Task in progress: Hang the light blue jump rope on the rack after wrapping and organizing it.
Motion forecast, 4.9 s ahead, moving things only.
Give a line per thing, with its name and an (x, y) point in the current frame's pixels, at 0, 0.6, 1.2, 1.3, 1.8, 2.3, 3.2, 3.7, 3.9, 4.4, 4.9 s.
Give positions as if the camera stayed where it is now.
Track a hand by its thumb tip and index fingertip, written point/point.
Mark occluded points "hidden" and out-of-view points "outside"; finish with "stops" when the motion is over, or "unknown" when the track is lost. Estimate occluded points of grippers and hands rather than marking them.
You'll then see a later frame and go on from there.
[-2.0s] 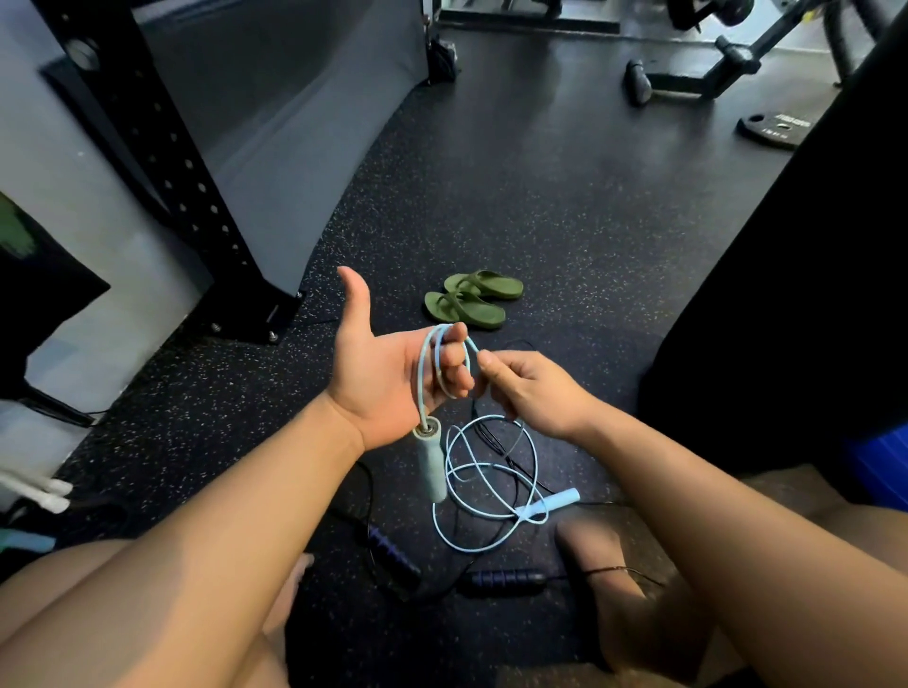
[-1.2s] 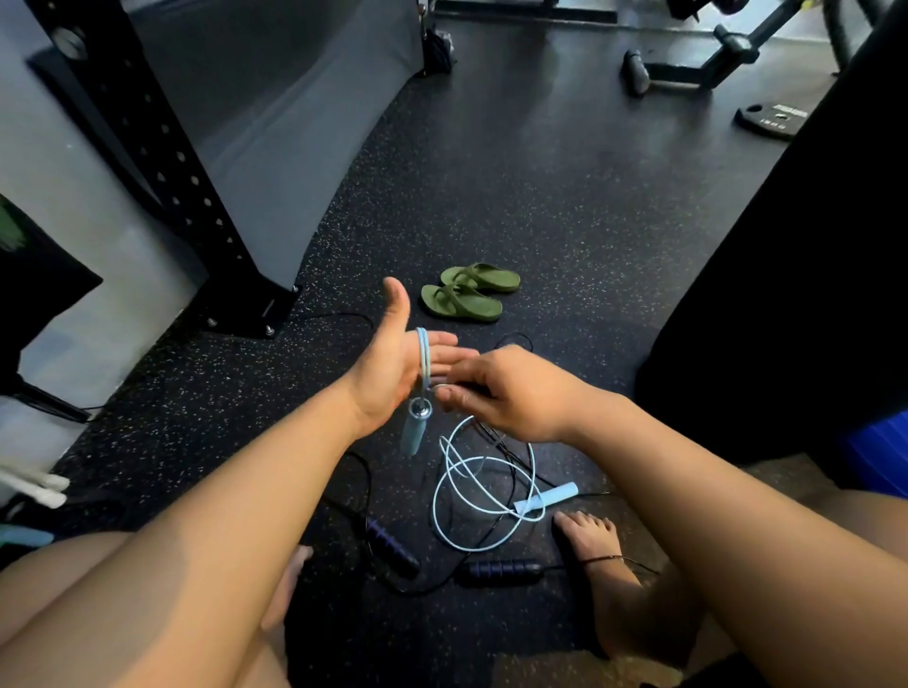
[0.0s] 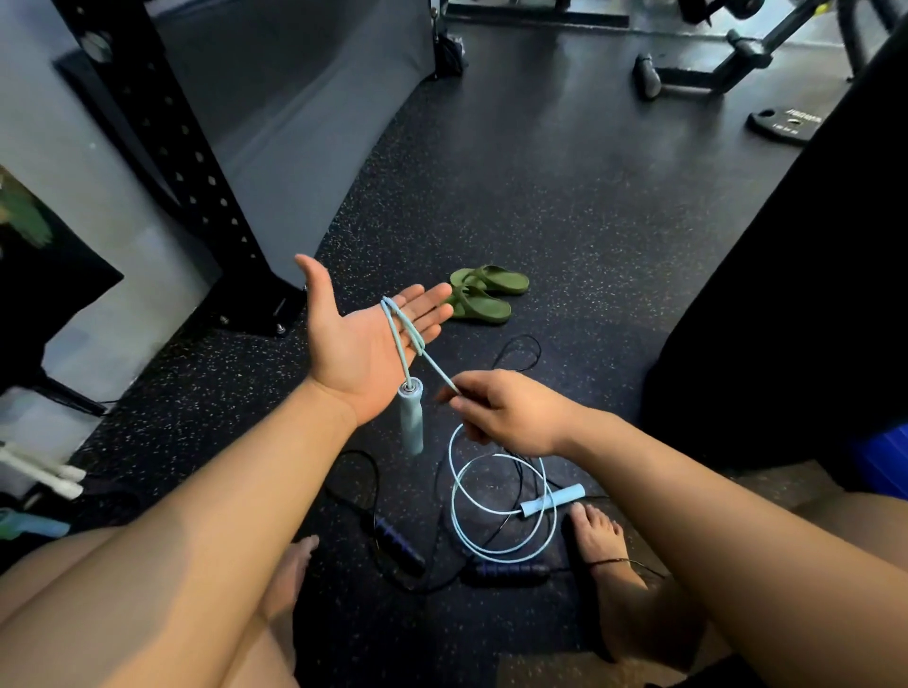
light blue jump rope: (454, 426) (468, 449) (468, 426) (464, 426) (468, 438) (469, 437) (445, 392) (446, 450) (449, 449) (441, 432) (441, 398)
left hand: (306, 260)/(433, 288) (453, 298)/(500, 421) (329, 244)/(450, 300) (319, 251)/(447, 288) (413, 276)/(455, 327) (439, 281)/(481, 407) (316, 261)/(440, 293) (442, 297)/(485, 403) (439, 298)/(484, 423) (337, 249)/(455, 331) (298, 260)/(427, 289)
right hand: (452, 398)/(443, 404) (468, 379)/(491, 377) (479, 369)/(490, 390) (470, 382)/(472, 400) (456, 398)/(475, 410) (474, 365)/(490, 367) (447, 415)/(441, 425) (459, 383)/(466, 388) (469, 373)/(485, 369) (472, 351)/(483, 403) (448, 415)/(449, 438)

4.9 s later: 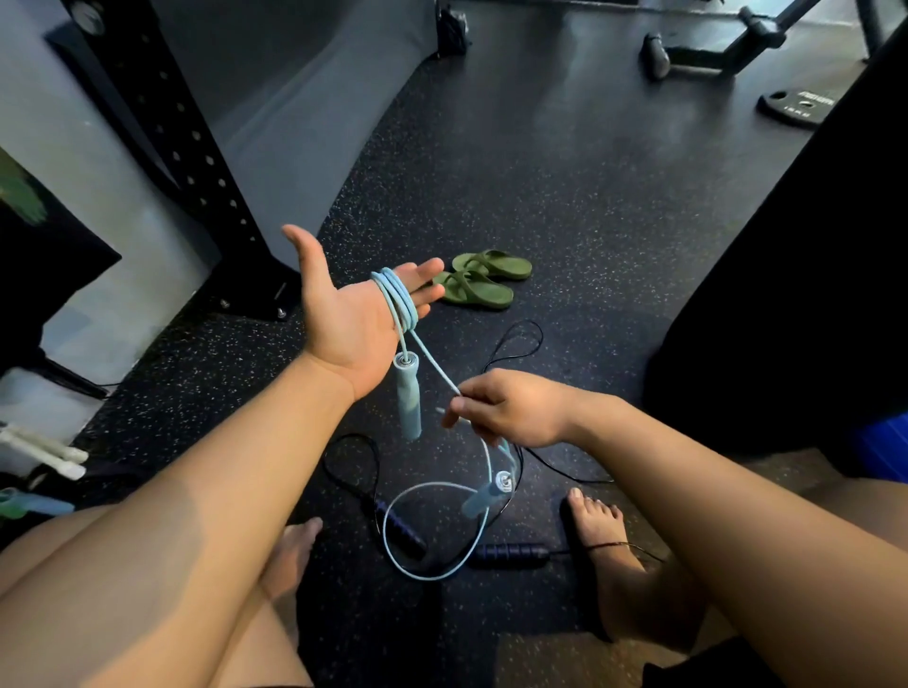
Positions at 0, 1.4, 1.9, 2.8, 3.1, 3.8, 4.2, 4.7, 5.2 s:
light blue jump rope: (443, 380) (461, 376) (443, 414) (451, 390) (444, 359) (460, 400) (467, 391) (457, 349) (437, 372)
left hand: (297, 237)/(429, 269) (309, 227)/(447, 272) (431, 266)/(474, 376) (332, 223)/(452, 296) (308, 229)/(429, 270) (439, 275)/(491, 398) (380, 242)/(481, 347) (316, 230)/(443, 276) (408, 253)/(461, 327)
right hand: (450, 397)/(451, 421) (463, 393)/(458, 413) (446, 382)/(447, 381) (478, 345)/(474, 377) (456, 375)/(453, 394) (474, 354)/(499, 354) (485, 316)/(502, 362) (465, 383)/(461, 401) (442, 389)/(470, 398)

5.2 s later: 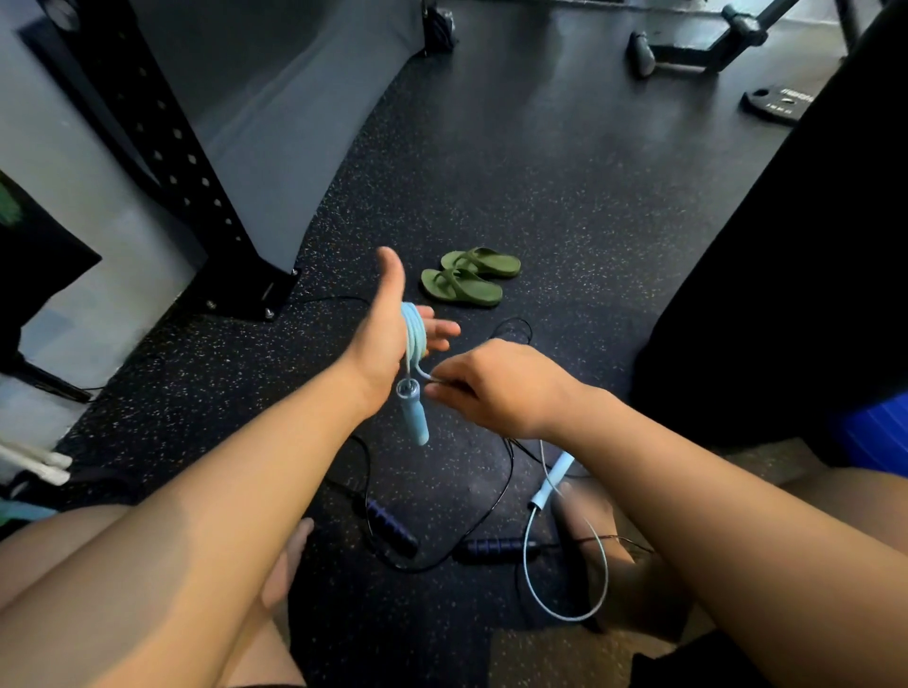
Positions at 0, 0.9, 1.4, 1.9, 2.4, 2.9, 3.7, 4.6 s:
light blue jump rope: (423, 369) (450, 380) (426, 341) (424, 356) (443, 391) (457, 396) (414, 329) (448, 376)
left hand: (392, 250)/(447, 324) (366, 232)/(455, 339) (318, 228)/(429, 283) (365, 241)/(444, 305) (444, 286)/(453, 399) (409, 261)/(474, 376) (299, 219)/(424, 276) (429, 271)/(467, 391)
right hand: (428, 386)/(456, 395) (465, 306)/(487, 339) (439, 401)/(448, 413) (424, 394)/(461, 409) (446, 377)/(475, 363) (459, 327)/(483, 347) (436, 421)/(462, 429) (441, 384)/(483, 364)

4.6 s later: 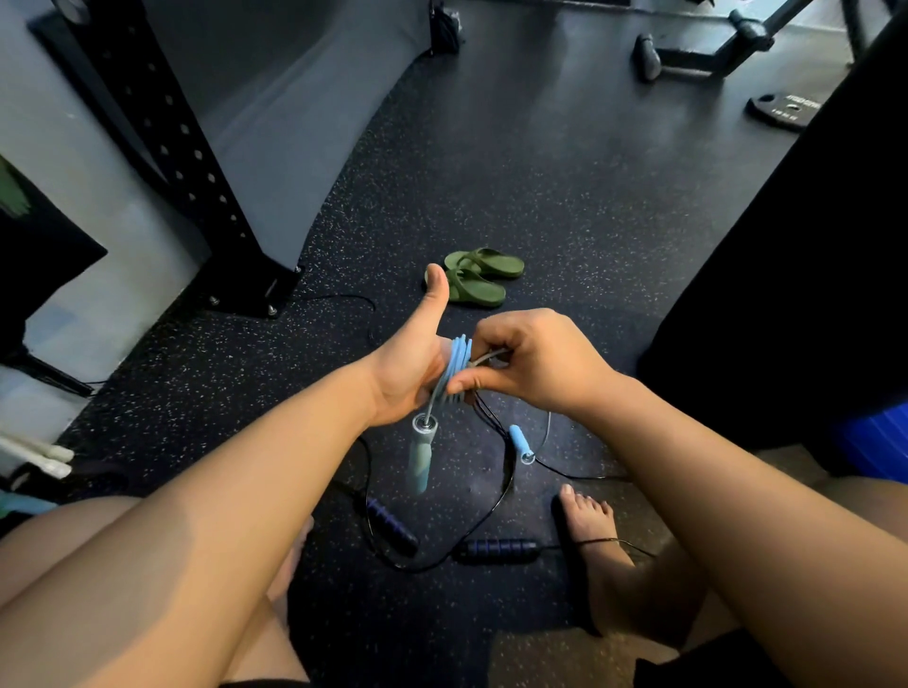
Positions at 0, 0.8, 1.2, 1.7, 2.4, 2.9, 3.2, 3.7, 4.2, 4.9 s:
light blue jump rope: (454, 376) (448, 385) (458, 367) (453, 345) (418, 320) (465, 350) (444, 326) (415, 333) (446, 385) (444, 334)
left hand: (437, 270)/(474, 391) (437, 266)/(466, 386) (406, 243)/(469, 363) (371, 225)/(463, 331) (349, 226)/(432, 301) (398, 238)/(472, 345) (345, 217)/(446, 300) (368, 226)/(444, 298) (446, 272)/(466, 396) (350, 214)/(445, 314)
right hand: (447, 384)/(489, 364) (453, 358)/(493, 349) (483, 319)/(499, 355) (478, 311)/(453, 373) (453, 362)/(462, 402) (483, 346)/(495, 380) (463, 369)/(480, 409) (443, 372)/(455, 408) (453, 353)/(484, 365) (456, 344)/(479, 390)

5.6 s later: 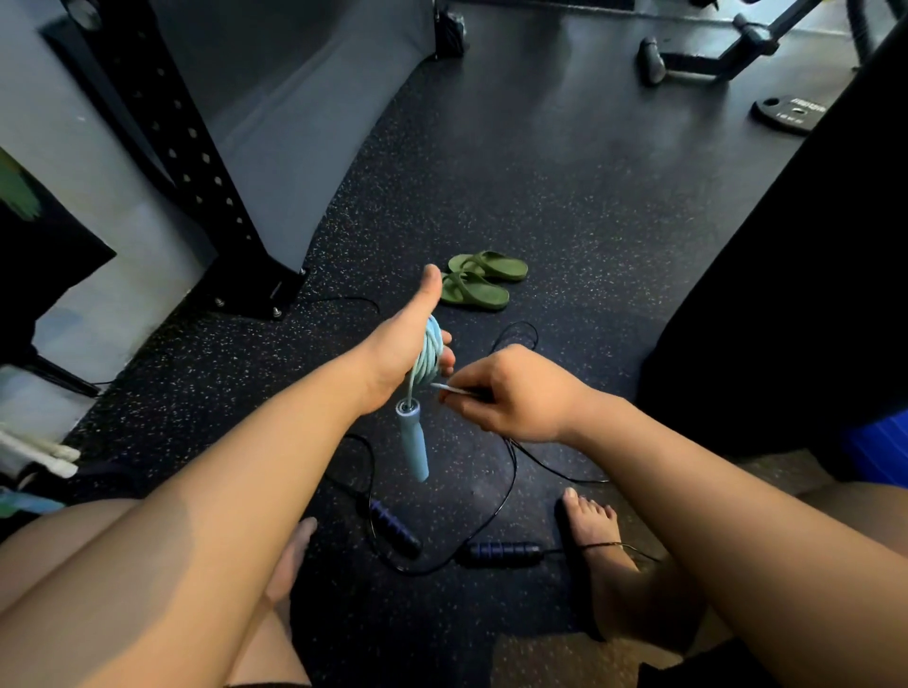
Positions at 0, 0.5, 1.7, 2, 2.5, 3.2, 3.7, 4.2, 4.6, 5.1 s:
light blue jump rope: (426, 366) (440, 407) (444, 419) (434, 412) (437, 396) (345, 341) (33, 462) outside outside outside
left hand: (446, 270)/(455, 349) (465, 301)/(461, 426) (484, 311)/(463, 377) (481, 307)/(442, 364) (454, 290)/(446, 347) (303, 332)/(313, 318) outside outside outside outside
right hand: (452, 396)/(462, 405) (452, 394)/(467, 366) (451, 366)/(480, 376) (455, 365)/(490, 375) (447, 375)/(472, 374) (336, 326)/(335, 324) outside outside outside outside

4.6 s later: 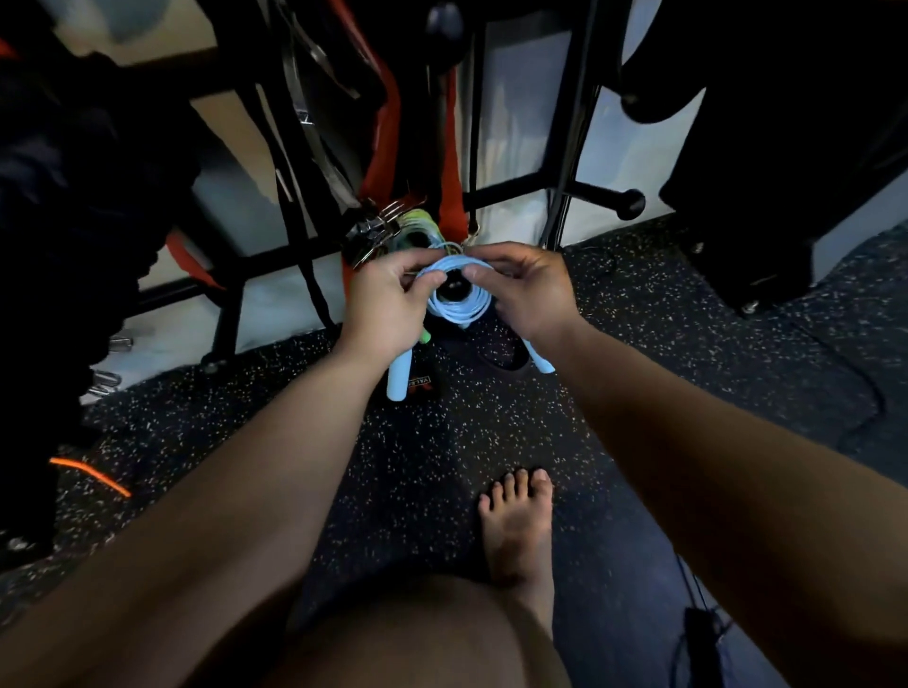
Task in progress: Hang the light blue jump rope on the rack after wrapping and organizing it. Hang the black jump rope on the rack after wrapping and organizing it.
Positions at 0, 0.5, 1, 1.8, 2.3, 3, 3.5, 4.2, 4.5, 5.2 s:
light blue jump rope: (455, 294) (436, 268) (434, 257) (477, 293) stops
black jump rope: (701, 638) (701, 638) (701, 638) (701, 638) (701, 638) outside outside outside outside outside
left hand: (438, 275)/(442, 257) (414, 244)/(416, 233) (418, 274)/(406, 264) outside outside (731, 676)/(711, 656) outside unknown
right hand: (470, 275)/(468, 259) (442, 242)/(443, 236) (472, 257)/(472, 249) outside outside outside outside unknown

